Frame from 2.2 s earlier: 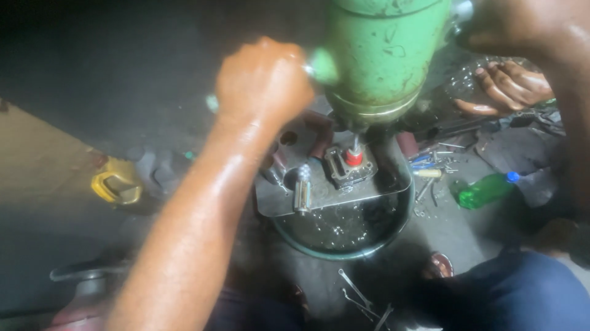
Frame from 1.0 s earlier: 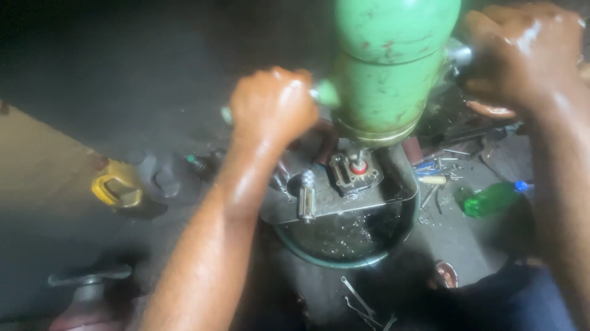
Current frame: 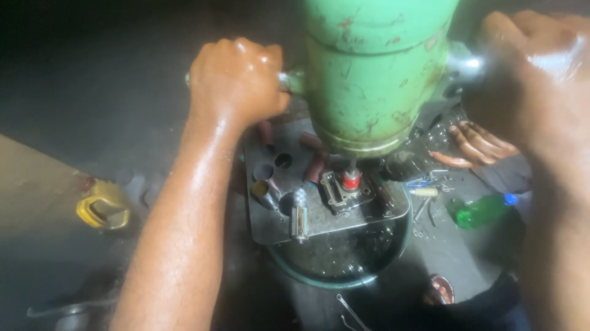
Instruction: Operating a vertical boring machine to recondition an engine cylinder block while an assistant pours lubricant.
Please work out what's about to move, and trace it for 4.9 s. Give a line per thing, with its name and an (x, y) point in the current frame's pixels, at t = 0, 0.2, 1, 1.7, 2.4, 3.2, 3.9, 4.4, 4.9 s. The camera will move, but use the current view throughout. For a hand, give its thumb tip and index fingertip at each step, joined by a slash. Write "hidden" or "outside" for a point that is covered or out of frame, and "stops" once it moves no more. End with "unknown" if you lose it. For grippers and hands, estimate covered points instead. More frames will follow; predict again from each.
green two-handled boring drill: (371, 74) (374, 80) (377, 64) (378, 69) (385, 72) (373, 68) (386, 73) (376, 65) (375, 68)
honing tool with red collar: (350, 180) (353, 185) (350, 170) (353, 177) (351, 172) (351, 173) (353, 171) (349, 165) (349, 168)
left hand: (273, 91)/(266, 70) (280, 100)/(273, 79) (290, 97)/(285, 93) (282, 92)/(274, 77) (303, 116)/(297, 116) (277, 85)/(269, 72) (299, 109)/(293, 106) (287, 90)/(276, 81) (271, 81)/(263, 61)
right hand: (490, 73)/(498, 62) (493, 95)/(500, 87) (463, 56)/(465, 26) (470, 68)/(469, 32) (459, 66)/(462, 38) (471, 62)/(470, 42) (462, 61)/(470, 41) (467, 54)/(485, 44) (474, 62)/(470, 36)

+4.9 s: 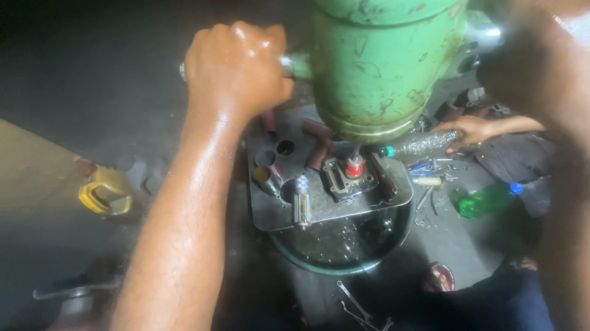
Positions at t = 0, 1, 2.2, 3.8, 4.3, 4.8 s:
green two-handled boring drill: (383, 64) (392, 57) (392, 66) (398, 69) (398, 66) (370, 66)
left hand: (275, 76)/(267, 55) (307, 81)/(297, 75) (294, 91)/(286, 79) (305, 99)/(297, 96) (309, 107)/(301, 101) (271, 47)/(279, 32)
right hand: (486, 58)/(482, 31) (516, 34)/(525, 25) (475, 58)/(481, 31) unknown

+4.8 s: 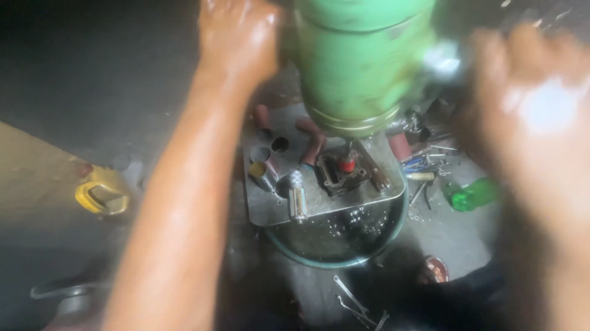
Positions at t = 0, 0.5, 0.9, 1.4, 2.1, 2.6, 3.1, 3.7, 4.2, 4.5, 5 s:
green two-handled boring drill: (361, 60) (391, 53) (382, 28) (447, 23) stops
honing tool with red collar: (347, 165) (349, 172) hidden hidden (293, 223) (286, 231) (293, 227) stops
clear lubricant bottle with blue cap: hidden hidden (400, 106) (400, 106) (399, 136) (477, 148) (527, 228) (523, 216) (493, 183) (501, 189) (517, 212)
small silver piston: hidden hidden hidden hidden hidden hidden hidden hidden hidden (367, 162) (354, 184)
left hand: (265, 44)/(272, 30) (309, 65)/(311, 37) (332, 54)/(334, 2) (389, 201)/(368, 167) (282, 235)/(280, 225) (329, 206)/(326, 201) (348, 180)/(343, 178) (357, 165)/(355, 161) (372, 140)/(371, 137) (369, 172)/(360, 161) (359, 194)/(351, 163)
right hand: (462, 113)/(475, 67) (457, 115)/(475, 57) (360, 184)/(356, 170) (391, 169)/(391, 158) (383, 137)/(403, 116) (463, 160)/(479, 138) (482, 206)/(478, 198) (471, 213)/(476, 193) (465, 210)/(478, 182) (462, 196)/(459, 184) (466, 202)/(463, 194)

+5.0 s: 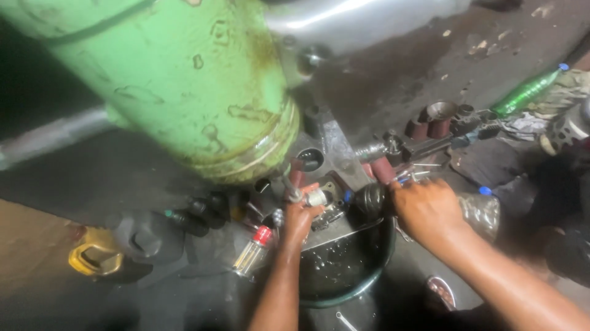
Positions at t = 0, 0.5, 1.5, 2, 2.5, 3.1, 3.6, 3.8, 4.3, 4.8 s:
honing tool with red collar: (254, 249) (254, 249) (254, 249) (254, 249) (254, 249) (254, 249) (254, 249) (284, 242) (303, 230) (371, 229)
clear lubricant bottle with blue cap: (424, 208) (453, 235) (439, 186) (417, 152) (408, 162) (407, 178) (394, 143) (377, 132) (333, 146) (333, 146)
small silver piston: (316, 198) (319, 206) (330, 189) (335, 181) hidden hidden hidden hidden hidden (356, 185)
left hand: (322, 207)/(311, 179) (307, 192)/(310, 186) (331, 181)/(328, 174) (332, 194)/(330, 177) (347, 216)/(328, 197) (331, 213)/(328, 208) (330, 225)/(322, 218) (287, 250)/(274, 235) (317, 253)/(302, 241) (273, 188)/(254, 168)
right hand: (404, 203)/(401, 195) (412, 208)/(409, 199) (405, 201)/(408, 187) (409, 187)/(416, 162) (415, 189)/(413, 165) (403, 197)/(409, 172) (376, 156)/(387, 134) (368, 145)/(381, 126) (338, 234)/(335, 230) (367, 220)/(365, 218)

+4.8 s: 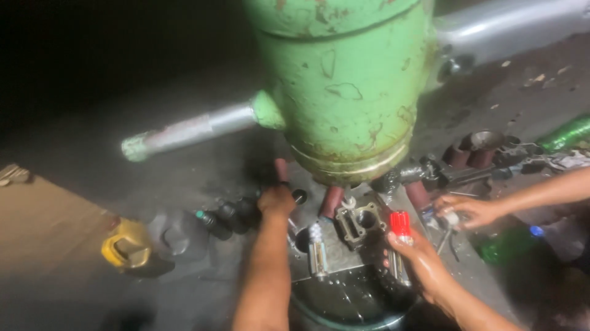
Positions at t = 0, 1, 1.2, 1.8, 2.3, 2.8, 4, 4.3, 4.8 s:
honing tool with red collar: (399, 244) (345, 247) (351, 256) (373, 250) (367, 259) (348, 260) (353, 189) (366, 192) (351, 210)
clear lubricant bottle with blue cap: (383, 157) (383, 157) (383, 157) (383, 157) (383, 157) (383, 157) (458, 161) (457, 164) (467, 204)
curled maroon sandpaper sheet: hidden (357, 269) (350, 286) hidden hidden (346, 261) (348, 203) (346, 206) (343, 211)
left hand: (294, 194)/(277, 173) (351, 260)/(341, 248) (346, 275)/(347, 253) (361, 262)/(359, 243) (351, 255)/(350, 246) (360, 281)/(350, 256) (361, 216)/(345, 193) (345, 209)/(343, 187) (339, 215)/(334, 202)
right hand: (391, 235)/(387, 233) (377, 240)/(363, 238) (368, 233)/(359, 235) (375, 261)/(392, 261) (374, 274)/(375, 264) (368, 251)/(365, 244) (425, 188)/(417, 166) (419, 187)/(419, 173) (406, 195)/(409, 176)

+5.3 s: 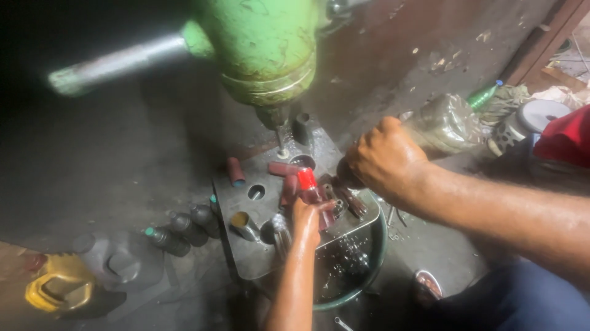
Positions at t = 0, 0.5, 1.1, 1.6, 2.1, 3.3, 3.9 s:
honing tool with red collar: (310, 188) (312, 186) (319, 184) (317, 175) (304, 183) hidden hidden
clear lubricant bottle with blue cap: (413, 140) (412, 135) (410, 129) (416, 133) (389, 115) hidden hidden
curled maroon sandpaper sheet: (320, 208) (328, 204) (331, 202) (326, 196) (317, 188) hidden hidden
left hand: (332, 204)/(321, 189) (335, 197)/(327, 185) (338, 193)/(325, 182) (330, 185)/(321, 170) (322, 186)/(307, 167) (340, 210)/(330, 193) (337, 205)/(317, 181)
right hand: (369, 167)/(372, 157) (373, 159)/(375, 152) (376, 157)/(379, 151) (378, 162)/(381, 155) (385, 132)/(393, 111) (321, 187)/(308, 177) (344, 202)/(334, 192)

